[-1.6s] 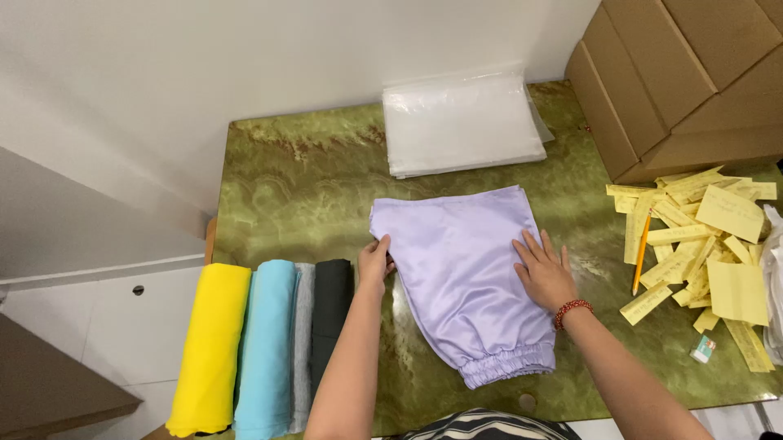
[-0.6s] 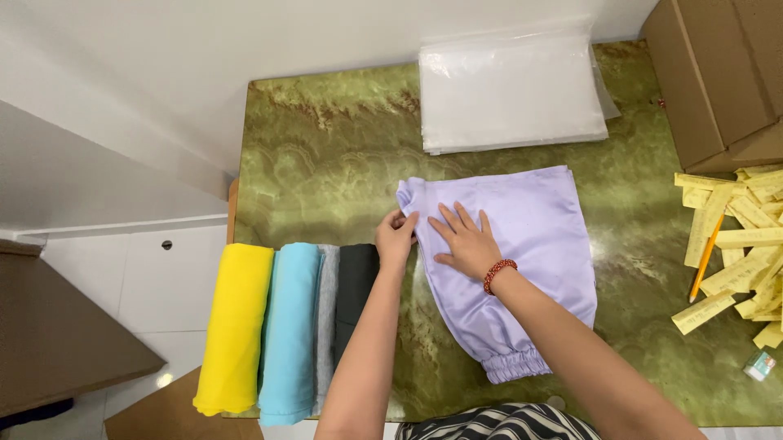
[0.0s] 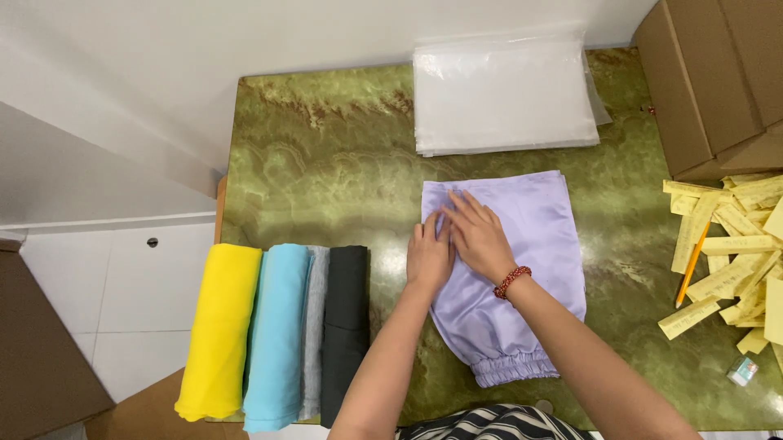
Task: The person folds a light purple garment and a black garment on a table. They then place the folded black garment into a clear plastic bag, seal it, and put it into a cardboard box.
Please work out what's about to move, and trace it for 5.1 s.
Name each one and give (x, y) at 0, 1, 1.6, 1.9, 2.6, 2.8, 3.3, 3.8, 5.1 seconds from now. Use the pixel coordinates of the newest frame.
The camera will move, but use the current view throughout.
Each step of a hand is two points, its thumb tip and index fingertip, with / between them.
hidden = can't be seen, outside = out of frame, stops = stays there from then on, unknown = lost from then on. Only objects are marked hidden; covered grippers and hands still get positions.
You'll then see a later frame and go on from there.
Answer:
light purple satin shorts: (509, 271) (508, 274) (511, 269) (506, 261) (510, 252) (513, 249) (516, 247) (516, 240) (510, 268)
left hand: (452, 243)/(449, 219) (466, 277)/(454, 233) (505, 303)/(469, 245) (501, 337)/(483, 252) (505, 299)/(483, 252) (509, 300)/(486, 280) (489, 282)/(473, 255) (493, 275)/(474, 262) (455, 261)/(443, 252)
right hand: (454, 229)/(441, 207) (533, 390)/(513, 367) (523, 343)/(517, 329) (516, 332)/(528, 308) (527, 322)/(519, 307) (525, 298)/(518, 292) (518, 291)/(523, 281) (532, 281)/(528, 270) (536, 264)/(534, 271)

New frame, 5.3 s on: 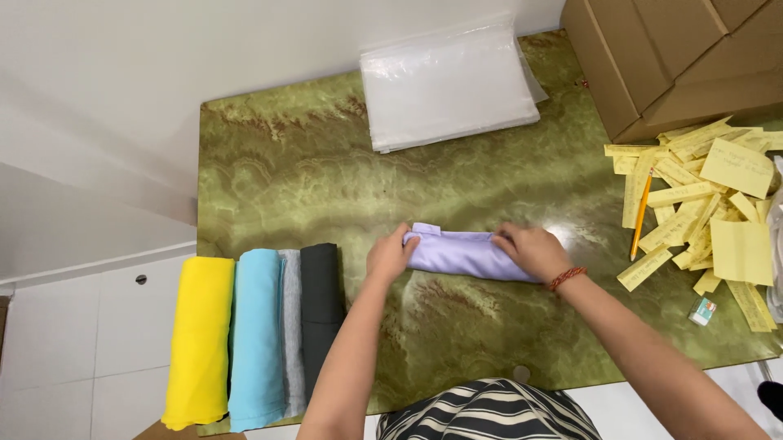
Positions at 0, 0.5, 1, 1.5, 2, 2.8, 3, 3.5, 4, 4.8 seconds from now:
light purple satin shorts: (471, 254) (532, 233) (618, 219) (613, 220) (615, 237) stops
left hand: (418, 240)/(412, 235) (437, 234)/(423, 230) (432, 303)/(429, 290) (416, 389)/(410, 360) outside/(421, 426) outside outside/(553, 398) outside unknown
right hand: (494, 240)/(498, 238) (537, 268)/(535, 237) (601, 256)/(623, 231) (579, 283)/(588, 254) (561, 394)/(561, 356) outside/(646, 402) outside/(728, 403) outside unknown

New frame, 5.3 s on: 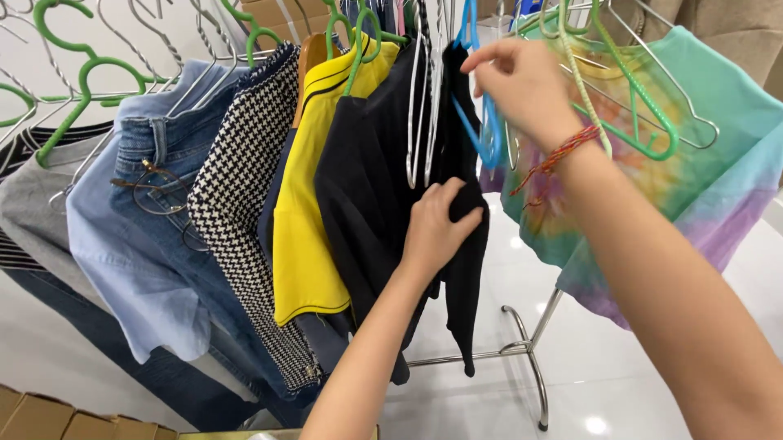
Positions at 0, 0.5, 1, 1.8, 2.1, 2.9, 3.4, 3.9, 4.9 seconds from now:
black drawstring shorts: (462, 232) (453, 290) (473, 327) (514, 339) (487, 375) (539, 427) outside outside (548, 432)
blue plastic hanger: (480, 104) (511, 81) (536, 163) (536, 163) (536, 163) (536, 163) (536, 163) (536, 163) hidden
left hand: (478, 210)/(467, 193) (466, 195)/(465, 197) (497, 228)/(489, 222) (451, 380)/(434, 341) (414, 368)/(422, 355) outside outside outside outside
right hand: (486, 73)/(464, 74) (526, 6)/(500, 22) (551, 205)/(559, 183) (556, 291)/(567, 265) (579, 340)/(567, 319) (708, 429)/(700, 426) (682, 427)/(669, 431) outside outside/(688, 431)

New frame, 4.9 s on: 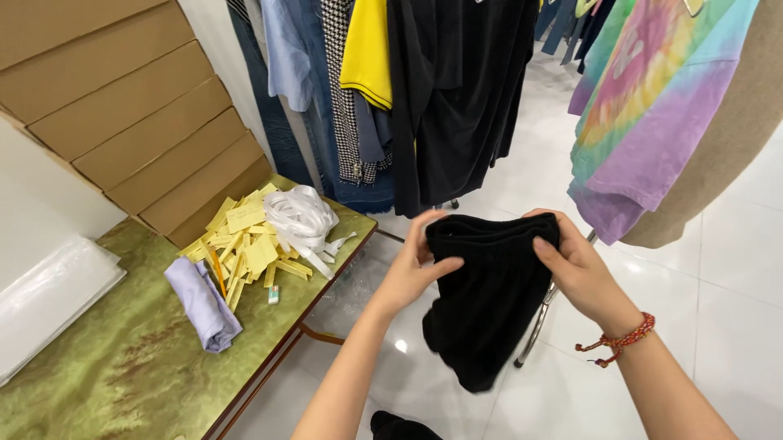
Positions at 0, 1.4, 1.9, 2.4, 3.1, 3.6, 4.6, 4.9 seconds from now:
black drawstring shorts: (487, 291) outside outside outside (100, 424) (54, 369) (94, 363) (100, 360)
left hand: (460, 264)/(442, 212) outside outside outside outside outside (55, 438)/outside outside
right hand: (538, 241)/(529, 213) (251, 407)/(239, 367) outside outside outside outside (47, 302)/(80, 285) (55, 303)/(66, 287)

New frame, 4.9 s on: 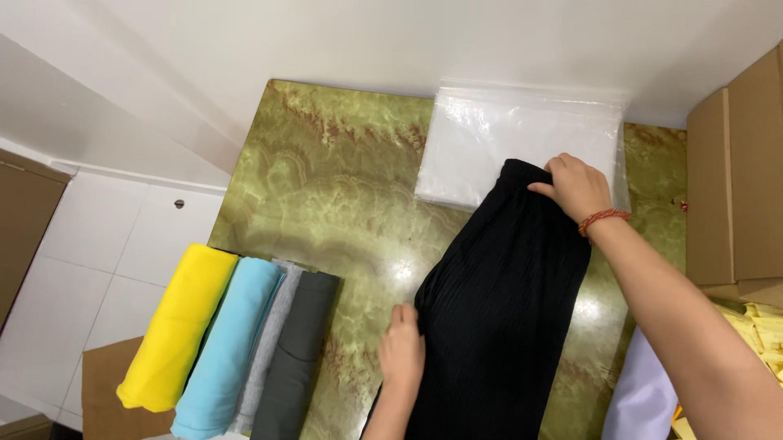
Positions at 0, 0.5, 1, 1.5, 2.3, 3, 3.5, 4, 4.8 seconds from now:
black drawstring shorts: (499, 312) (500, 337) (496, 341) (493, 369) (486, 386) (484, 411) (474, 409) (456, 438) (454, 436)
left hand: (417, 337)/(412, 320) (461, 350)/(444, 335) (449, 359)/(441, 333) (450, 365)/(443, 336) (453, 369)/(440, 337) (463, 302)/(437, 297) (436, 316)/(435, 308) (443, 352)/(419, 322) (417, 371)/(437, 335)
right hand: (529, 186)/(551, 177) (516, 229)/(535, 228) (516, 225)/(540, 212) (505, 269)/(510, 265) (502, 287)/(516, 276) (502, 351)/(494, 333) (504, 356)/(508, 321) (493, 403)/(487, 387) (501, 407)/(519, 380)

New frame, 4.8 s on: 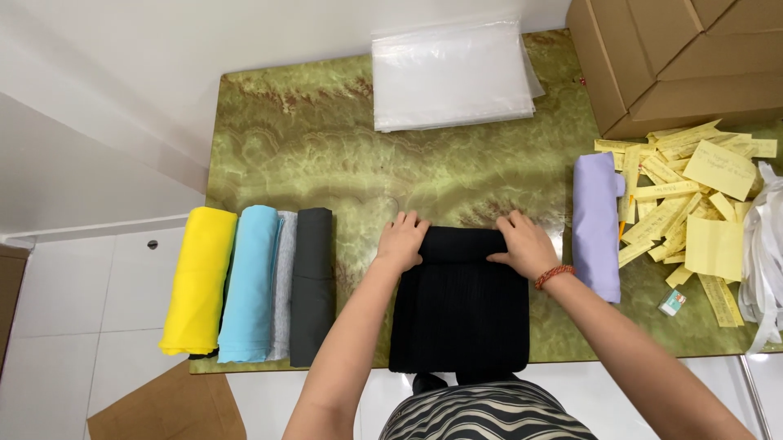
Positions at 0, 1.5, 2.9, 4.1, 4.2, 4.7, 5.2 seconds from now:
black drawstring shorts: (461, 297) (455, 300) (450, 320) (455, 322) (454, 325) (455, 327) (456, 340)
left hand: (417, 259)/(426, 226) (416, 239)/(419, 228) (409, 296)/(421, 273) (399, 300)/(403, 264) (399, 290)/(404, 273) (416, 330)/(409, 288) (427, 304)/(415, 307)
right hand: (491, 260)/(499, 234) (489, 264)/(501, 240) (463, 290)/(472, 263) (468, 297)/(461, 263) (464, 309)/(463, 274) (468, 327)/(463, 269) (480, 333)/(471, 279)

